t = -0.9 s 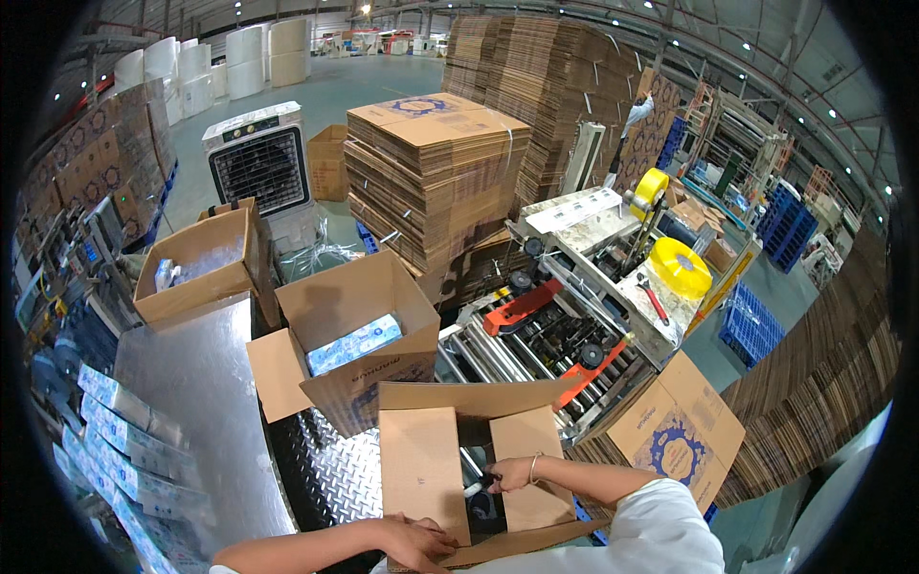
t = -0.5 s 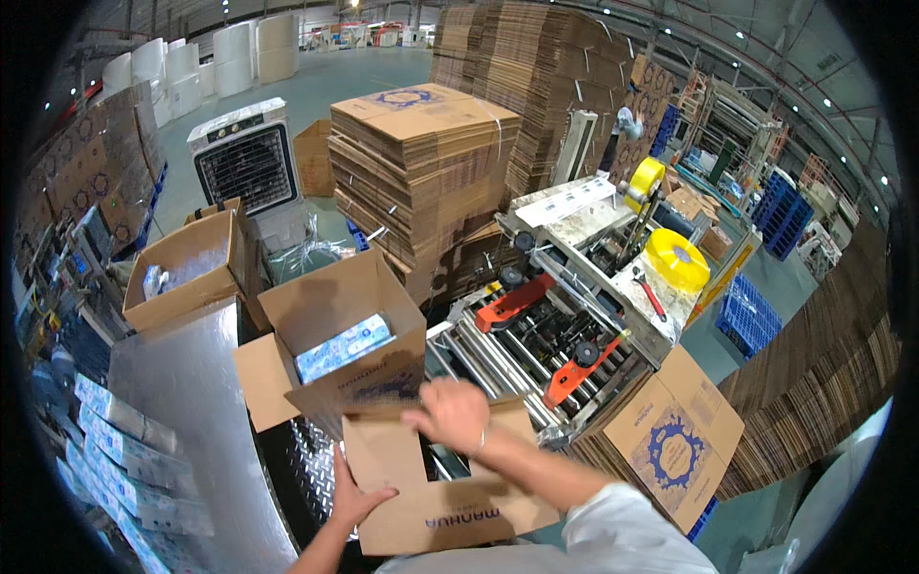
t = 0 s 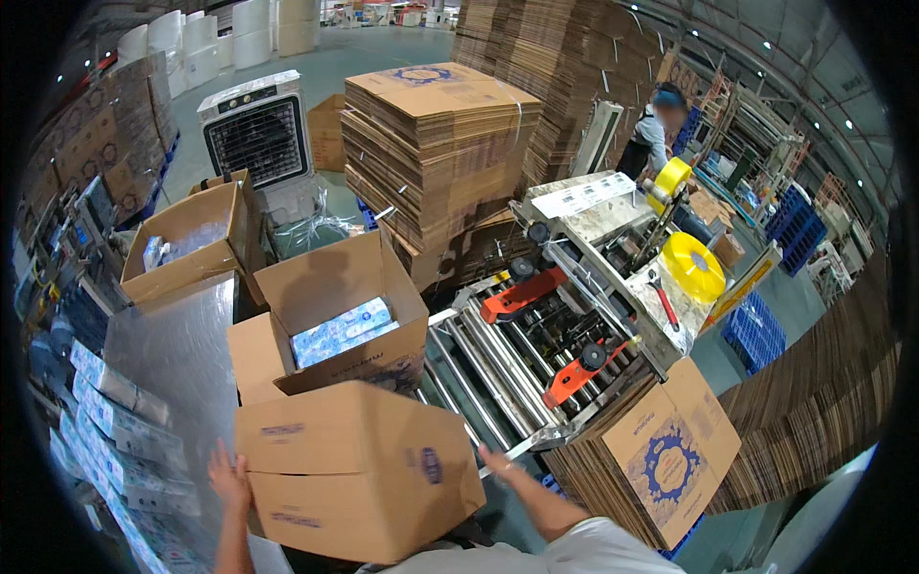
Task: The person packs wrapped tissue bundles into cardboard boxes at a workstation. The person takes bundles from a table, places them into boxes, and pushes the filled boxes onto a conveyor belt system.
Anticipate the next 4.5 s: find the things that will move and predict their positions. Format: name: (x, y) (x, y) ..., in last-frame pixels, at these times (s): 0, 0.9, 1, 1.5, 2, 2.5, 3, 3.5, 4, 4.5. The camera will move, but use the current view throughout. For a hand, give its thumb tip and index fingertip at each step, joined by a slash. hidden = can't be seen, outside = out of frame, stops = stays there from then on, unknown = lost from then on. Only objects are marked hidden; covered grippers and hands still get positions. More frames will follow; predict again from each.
brown cardboard box: (359, 471) (392, 463) (395, 465) (368, 483) stops
blue floral tissue pack: hidden hidden hidden hidden hidden hidden outside (166, 554) (355, 547) (380, 522)
blue floral tissue pack: hidden (154, 566) (154, 566) (154, 566) (173, 563) (190, 541) (194, 532) (226, 408) (419, 484) (417, 483)
blue floral tissue pack: hidden (99, 461) (99, 461) (99, 461) (98, 468) (142, 504) (175, 499) (164, 357) (401, 455) (404, 449)
left hand: (246, 467)/(222, 449) (317, 478)/(278, 445) (339, 490)/(309, 466) (149, 518)/(131, 513) unknown
right hand: (472, 440)/(482, 450) (495, 448)/(489, 432) (499, 444)/(493, 436) (391, 441)/(387, 401) (141, 498)/(131, 488) (198, 532)/(190, 528) (158, 494)/(177, 503) (232, 466)/(191, 365) (385, 482)/(370, 468) (408, 460)/(378, 441)

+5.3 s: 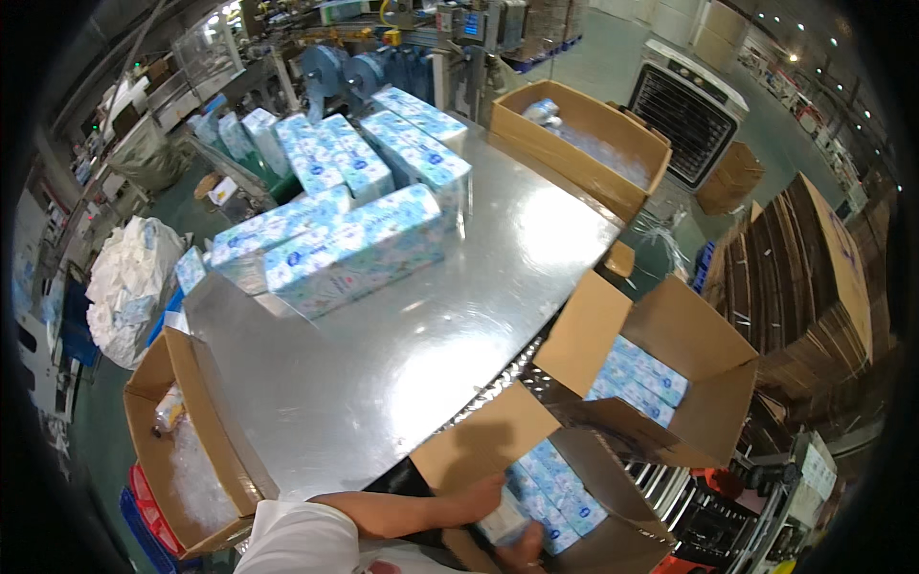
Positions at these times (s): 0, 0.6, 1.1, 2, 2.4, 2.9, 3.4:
blue floral tissue pack: (504, 519) (464, 510) (410, 492) hidden hidden hidden hidden
blue floral tissue pack: (276, 232) (279, 241) (284, 267) (492, 485) (492, 475) hidden hidden
blue floral tissue pack: (356, 250) (356, 250) (349, 304) (484, 544) (457, 513) hidden hidden
blue floral tissue pack: (355, 158) (355, 158) (355, 158) (355, 158) (355, 158) (338, 175) (369, 323)
left hand: (486, 499)/(481, 494) (276, 268)/(274, 219) (234, 301)/(225, 265) (448, 516)/(454, 502) (359, 474)/(367, 469) (233, 453)/(233, 458) (243, 467)/(240, 473)
right hand: (494, 549)/(513, 524) (449, 470)/(445, 447) (363, 321)/(335, 261) (529, 538)/(550, 508) (487, 504)/(505, 484) (358, 237)/(361, 185) (399, 399)/(428, 325)

